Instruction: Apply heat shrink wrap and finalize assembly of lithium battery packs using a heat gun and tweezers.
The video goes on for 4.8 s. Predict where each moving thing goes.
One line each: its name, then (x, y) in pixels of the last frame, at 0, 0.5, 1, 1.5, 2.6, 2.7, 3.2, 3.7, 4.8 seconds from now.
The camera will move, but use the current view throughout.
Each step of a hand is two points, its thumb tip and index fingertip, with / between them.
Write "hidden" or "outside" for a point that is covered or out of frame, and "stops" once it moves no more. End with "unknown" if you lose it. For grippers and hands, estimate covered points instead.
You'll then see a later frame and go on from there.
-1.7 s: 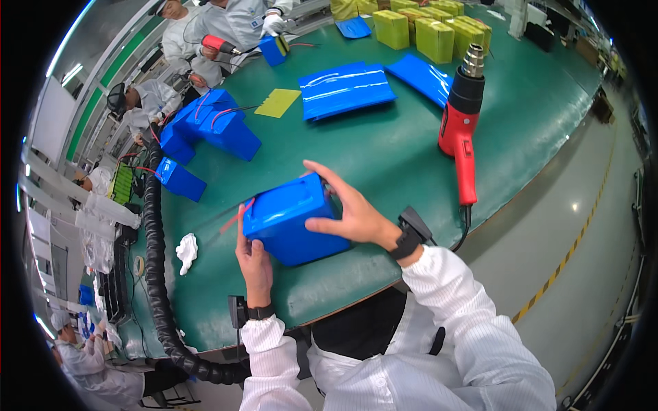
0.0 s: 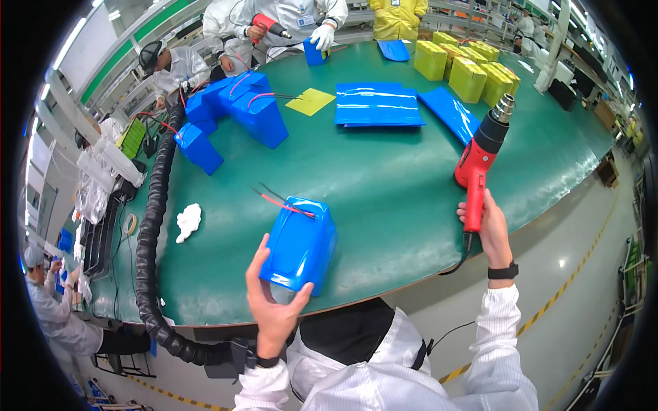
blue shrink-wrapped battery pack with wires: (299, 247) (332, 247) (338, 251) (315, 245) (293, 243) stops
red and black heat gun: (479, 157) (486, 164) (533, 188) (544, 212) (462, 198) (465, 198) (448, 181) (438, 194) (428, 189)
left hand: (311, 286)/(270, 250) (375, 315)/(362, 289) (319, 241)/(319, 201) (276, 229)/(276, 224) (231, 250)/(225, 252) (229, 249)/(220, 255) (224, 248)/(213, 255) (223, 250)/(213, 255) (242, 244)/(235, 247)
right hand: (486, 191)/(470, 197) (490, 188)/(474, 194) (522, 213)/(513, 210) (528, 240)/(522, 237) (458, 250)/(479, 218) (458, 252)/(483, 220) (434, 255)/(465, 208) (447, 253)/(463, 221) (440, 217)/(429, 231)

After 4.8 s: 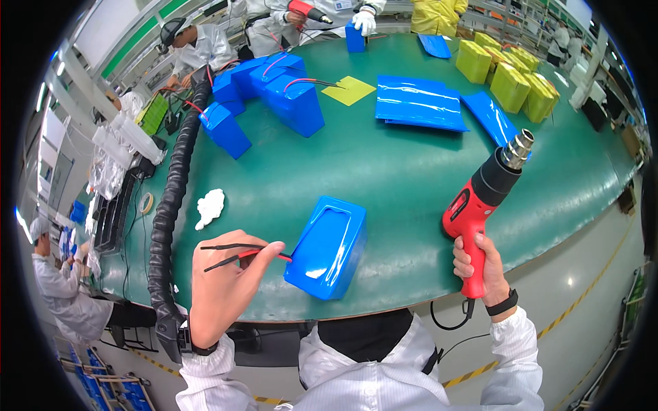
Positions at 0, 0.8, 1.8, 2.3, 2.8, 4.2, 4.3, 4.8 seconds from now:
red and black heat gun: (474, 207) (473, 191) (473, 191) (473, 191) (473, 191) (473, 191) (473, 191) (481, 188)
left hand: (275, 247)/(267, 249) (291, 240)/(281, 245) (294, 239)/(277, 243) (295, 236)/(286, 239) (296, 235)/(282, 239) (314, 268)/(311, 241) (316, 271)/(310, 238) (330, 290)/(324, 281)
right hand: (478, 232)/(464, 245) (508, 211)/(515, 205) (310, 270)/(310, 245) (308, 267)/(310, 250) (315, 269)/(314, 249) (488, 234)/(480, 228) (484, 231)/(485, 224) (487, 208)/(468, 218)

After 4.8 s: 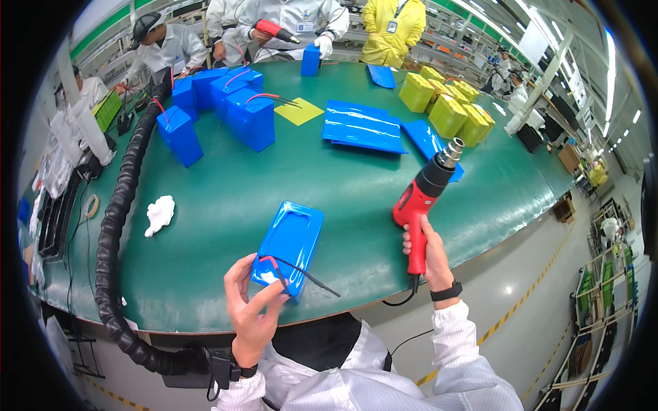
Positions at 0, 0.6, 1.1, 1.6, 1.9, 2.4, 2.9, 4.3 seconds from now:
blue shrink-wrapped battery pack with wires: (288, 249) (310, 256) stops
red and black heat gun: (418, 200) (541, 206) (542, 238) (517, 259) (521, 263) (504, 256) (535, 205) (502, 256)
left hand: (288, 294)/(284, 284) (325, 282)/(307, 255) (271, 318)/(290, 301) (268, 314)/(290, 289) (315, 282)/(315, 265) (289, 293)/(310, 288) (297, 299)/(329, 280) (277, 286)/(304, 263)
right hand: (425, 218)/(407, 227) (529, 235)/(537, 232) (537, 260)/(563, 246) (518, 283)/(539, 266) (519, 289)/(549, 268) (508, 283)/(534, 259) (527, 241)/(545, 224) (505, 285)/(533, 255)

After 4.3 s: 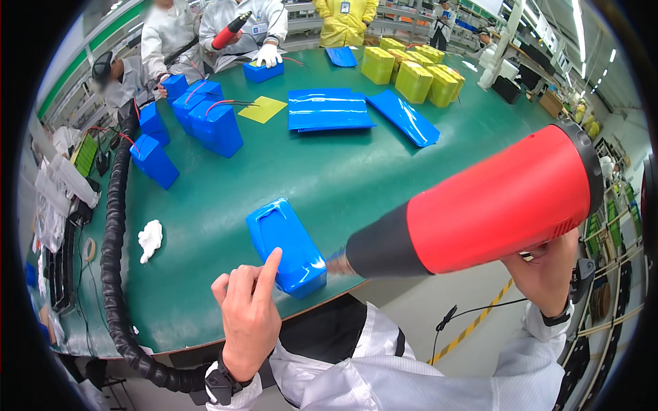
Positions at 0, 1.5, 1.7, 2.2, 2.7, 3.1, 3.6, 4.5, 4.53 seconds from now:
blue shrink-wrapped battery pack with wires: (287, 249) (287, 249) (287, 249) (287, 246) (285, 246) (288, 247) (284, 245) (272, 258) (270, 259)
red and black heat gun: (483, 211) (380, 174) (384, 170) stops
left hand: (262, 283)/(281, 255) (261, 293)/(271, 244) (259, 287)/(246, 243) (267, 286)/(247, 244) (276, 290)/(251, 246) (281, 289)/(253, 243) (275, 288)/(245, 244) (224, 283)/(219, 252) (230, 284)/(227, 256)
right hand: (496, 241)/(520, 204) (379, 187)/(375, 205) (380, 187)/(374, 208) (316, 279)/(325, 265) (314, 269)/(337, 259) (313, 266)/(336, 258) (300, 263)/(327, 256) (312, 248)/(318, 223) (329, 240)/(335, 217)

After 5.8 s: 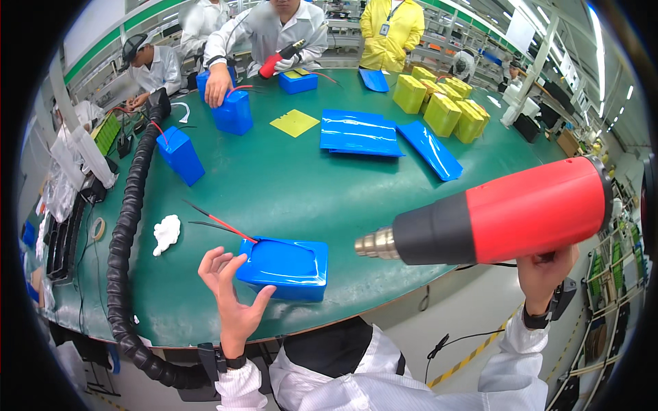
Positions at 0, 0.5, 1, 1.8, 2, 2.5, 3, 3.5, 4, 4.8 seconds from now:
blue shrink-wrapped battery pack with wires: (284, 269) (284, 269) (284, 269) (284, 269) (284, 269) (284, 269) (280, 269) (270, 265) (270, 266) (264, 268)
red and black heat gun: (509, 216) (469, 215) (460, 194) (453, 195) (459, 199) (459, 189) (454, 192) (429, 174) (380, 201) (380, 203)
left hand: (276, 288)/(243, 256) (250, 291)/(226, 268) (247, 292)/(226, 270) (245, 293)/(224, 271) (248, 295)/(226, 270) (291, 305)/(227, 287) (319, 290)/(238, 279) (288, 312)/(212, 247) (266, 309)/(220, 262) (280, 304)/(239, 244)
right hand: (518, 237)/(540, 221) (493, 236)/(512, 214) (476, 223)/(506, 185) (471, 227)/(499, 182) (475, 237)/(506, 198) (474, 215)/(493, 185) (483, 221)/(507, 183) (439, 188)/(429, 208) (385, 221)/(379, 235) (292, 295)/(317, 278)

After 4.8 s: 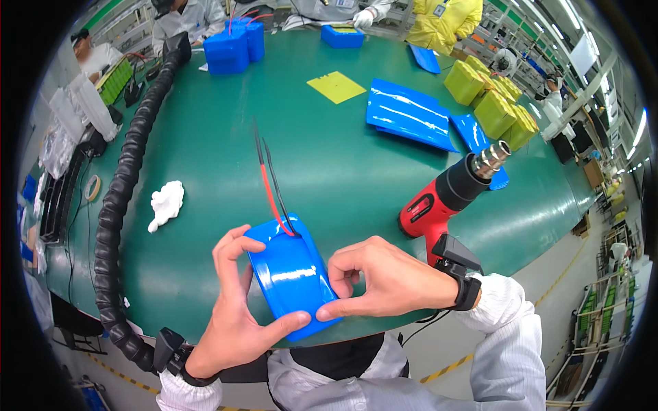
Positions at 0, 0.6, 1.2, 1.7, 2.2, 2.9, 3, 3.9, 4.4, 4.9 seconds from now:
blue shrink-wrapped battery pack with wires: (292, 276) (291, 262) (290, 259) (289, 259) (287, 278) (294, 283) (293, 284) (278, 279) (277, 274) (280, 294)
left hand: (306, 321)/(261, 241) (292, 307)/(237, 216) (291, 284)/(247, 218) (295, 287)/(250, 216) (280, 293)/(238, 268) (284, 317)/(250, 283) (285, 317)/(250, 284) (262, 293)/(253, 253) (254, 245)/(263, 232) (230, 290)/(240, 271)
right hand: (325, 316)/(356, 295) (324, 273)/(360, 288) (318, 249)/(338, 258) (309, 273)/(327, 264) (324, 304)/(349, 267) (327, 314)/(354, 276) (326, 316)/(352, 276) (276, 303)/(292, 247) (263, 296)/(280, 243) (299, 312)/(311, 252)

